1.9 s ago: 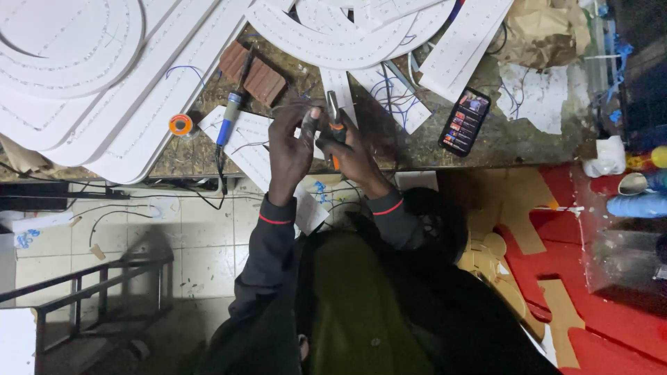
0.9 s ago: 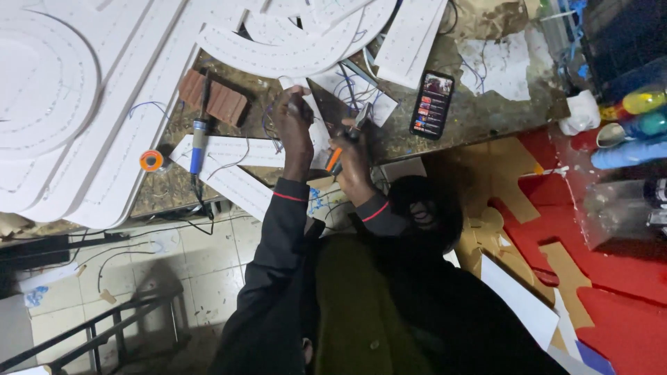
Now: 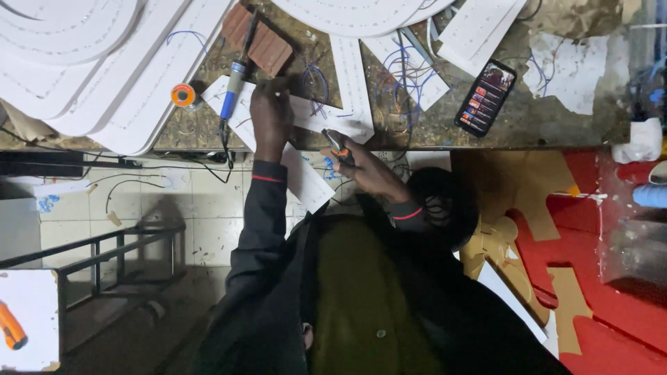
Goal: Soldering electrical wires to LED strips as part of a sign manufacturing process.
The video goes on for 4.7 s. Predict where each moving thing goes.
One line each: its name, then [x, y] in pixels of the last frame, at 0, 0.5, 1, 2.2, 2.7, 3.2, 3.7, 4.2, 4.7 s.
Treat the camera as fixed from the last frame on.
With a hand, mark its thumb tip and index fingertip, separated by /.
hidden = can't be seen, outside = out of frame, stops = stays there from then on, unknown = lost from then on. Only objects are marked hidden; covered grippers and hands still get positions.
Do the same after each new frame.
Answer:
orange and black pliers: [340, 151] [354, 137] [351, 116] [344, 120] [338, 112] [363, 109] [383, 110] [352, 119] [347, 122]
short dark wire: [241, 124] [250, 120] [319, 108] [315, 142] [305, 118] [362, 91] [401, 93] [356, 89] [284, 65]
left hand: [285, 87]/[290, 79] [290, 90]/[290, 88] [310, 83]/[306, 85] [329, 124]/[335, 124] [319, 115]/[326, 111] [353, 103]/[355, 87] [387, 96]/[396, 94] [336, 90]/[345, 103] [287, 67]/[297, 86]
right hand: [332, 166]/[327, 133] [343, 145]/[337, 128] [334, 123]/[334, 109] [327, 108]/[338, 99] [335, 100]/[334, 99] [347, 105]/[354, 97] [358, 121]/[361, 100] [330, 134]/[331, 118] [329, 126]/[343, 109]

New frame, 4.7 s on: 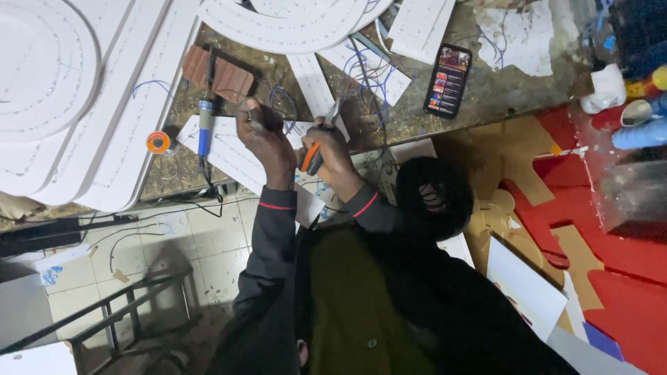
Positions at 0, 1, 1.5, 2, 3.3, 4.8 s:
orange and black pliers: [321, 135] [311, 122] [303, 124] [308, 131] [299, 121] [322, 121]
short dark wire: [242, 100] [257, 98] [223, 99] [256, 109] [257, 91] [219, 93]
left hand: [250, 98]/[263, 114] [247, 102]/[255, 101] [234, 111]/[250, 115] [247, 106]/[259, 108] [250, 94]/[264, 96] [231, 92]/[245, 99]
right hand: [304, 143]/[315, 124] [300, 139]/[293, 113] [287, 144]/[282, 114] [297, 151]/[287, 120] [289, 129]/[281, 114] [305, 115]/[309, 94]

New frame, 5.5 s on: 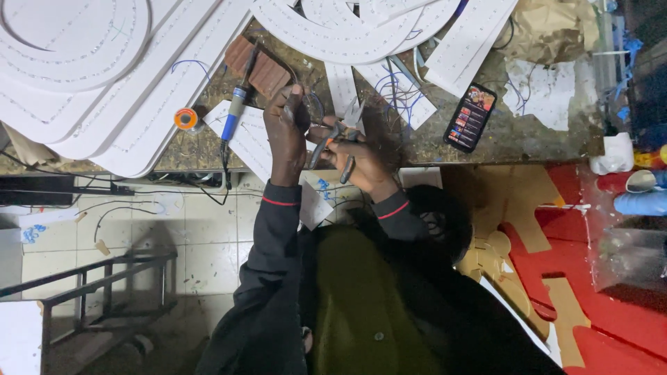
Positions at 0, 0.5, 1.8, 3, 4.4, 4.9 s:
orange and black pliers: [344, 133] [354, 130] [360, 109] [355, 139] [408, 140] [355, 169]
short dark wire: [295, 83] [321, 124] [337, 120] [347, 120] [384, 85] hidden
left hand: [297, 87]/[307, 97] [320, 106]/[321, 118] [333, 128]/[332, 132] [358, 117]/[362, 110] [385, 83]/[370, 62] [317, 111]/[309, 107]
right hand: [330, 144]/[322, 117] [335, 135]/[335, 121] [351, 109]/[354, 92] [334, 140]/[337, 133] [398, 136]/[405, 116] [359, 179]/[348, 155]

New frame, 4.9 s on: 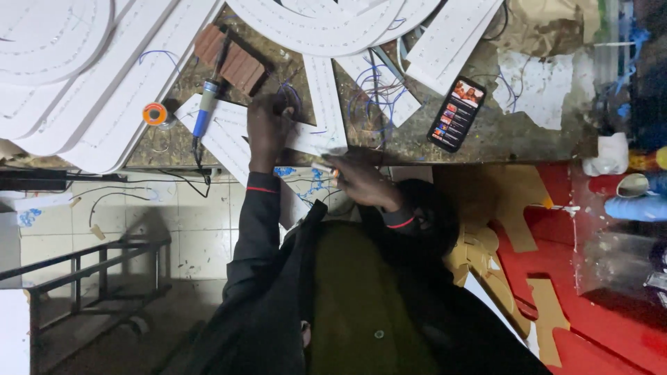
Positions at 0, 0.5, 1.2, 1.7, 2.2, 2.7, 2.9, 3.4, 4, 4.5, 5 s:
orange and black pliers: [329, 170] [315, 145] [342, 131] [319, 133] [324, 138] [309, 138] [310, 139] [303, 123] [319, 115] [317, 130] [317, 113]
short brown wire: [286, 104] [275, 107] [288, 99] [266, 109] [266, 111] [263, 106] [261, 96] [247, 108] [257, 107] [276, 112] [290, 107]
left hand: [294, 107]/[286, 102] [276, 100]/[266, 94] [314, 121]/[310, 113] [293, 141]/[292, 137] [292, 136]/[293, 133] [295, 142]/[298, 139] [291, 142]/[298, 141] [260, 112]/[233, 99] [255, 123]/[261, 94] [237, 84]/[233, 79] [272, 107]/[283, 96]
right hand: [333, 181]/[322, 155] [304, 154]/[301, 142] [318, 131]/[321, 129] [299, 137]/[297, 123] [303, 134]/[302, 115] [293, 137]/[303, 110] [289, 135]/[303, 113] [279, 118]/[288, 119] [296, 114]/[303, 111] [309, 121]/[312, 111] [300, 128]/[306, 109]

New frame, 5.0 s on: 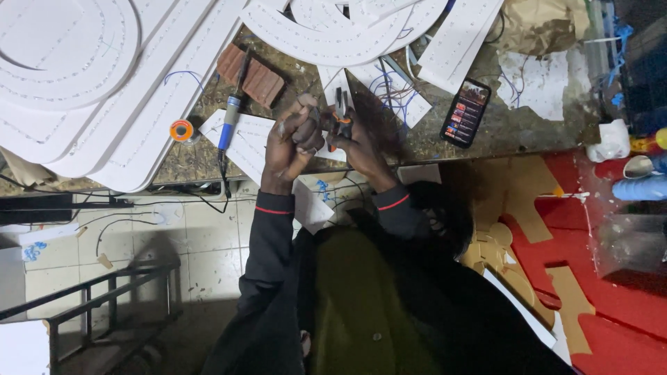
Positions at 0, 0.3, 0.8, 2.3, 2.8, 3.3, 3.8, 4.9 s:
orange and black pliers: [342, 118] [343, 111] [347, 114] [377, 140] [397, 145] [342, 181] [352, 159] [355, 127]
short brown wire: [318, 112] [322, 114] [303, 118] [356, 98] hidden hidden hidden hidden
short blue wire: hidden hidden hidden hidden hidden hidden [306, 117] [332, 126]
left hand: [305, 113]/[314, 102] [318, 120]/[330, 112] [303, 112]/[314, 106] [337, 79]/[350, 87] [349, 106]/[354, 101] [312, 141]/[319, 125] [307, 102]/[304, 100] [341, 118]/[336, 117]
right hand: [327, 133]/[331, 115] [331, 126]/[331, 102] [331, 123]/[337, 113] [365, 134]/[374, 132] [378, 147]/[382, 131] [341, 196]/[326, 173] [342, 169]/[334, 151] [337, 130]/[338, 130]

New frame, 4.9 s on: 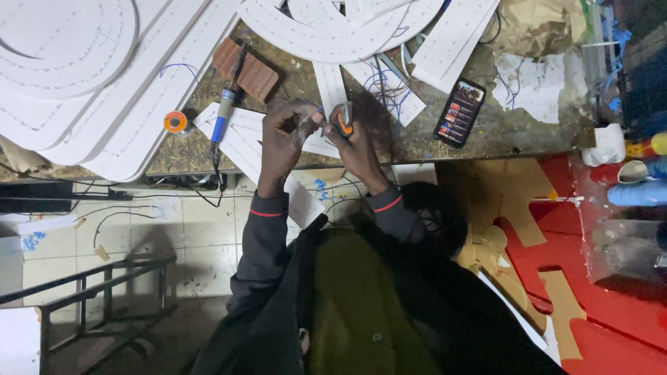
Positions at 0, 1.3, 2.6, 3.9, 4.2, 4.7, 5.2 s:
orange and black pliers: [345, 123] [338, 124] [329, 147] [347, 103] [346, 102] [353, 105] [339, 118]
short blue wire: [321, 121] [315, 124] [312, 117] [326, 92] [327, 95] [328, 127] [289, 102]
left hand: [328, 112]/[323, 110] [321, 122]/[326, 118] [294, 90]/[312, 107] [320, 93]/[324, 106] stops
right hand: [327, 125]/[328, 125] [335, 115]/[334, 112] [321, 142]/[323, 130] [332, 110]/[334, 91] [333, 108]/[339, 89] [341, 111]/[344, 95] [321, 138]/[322, 126]

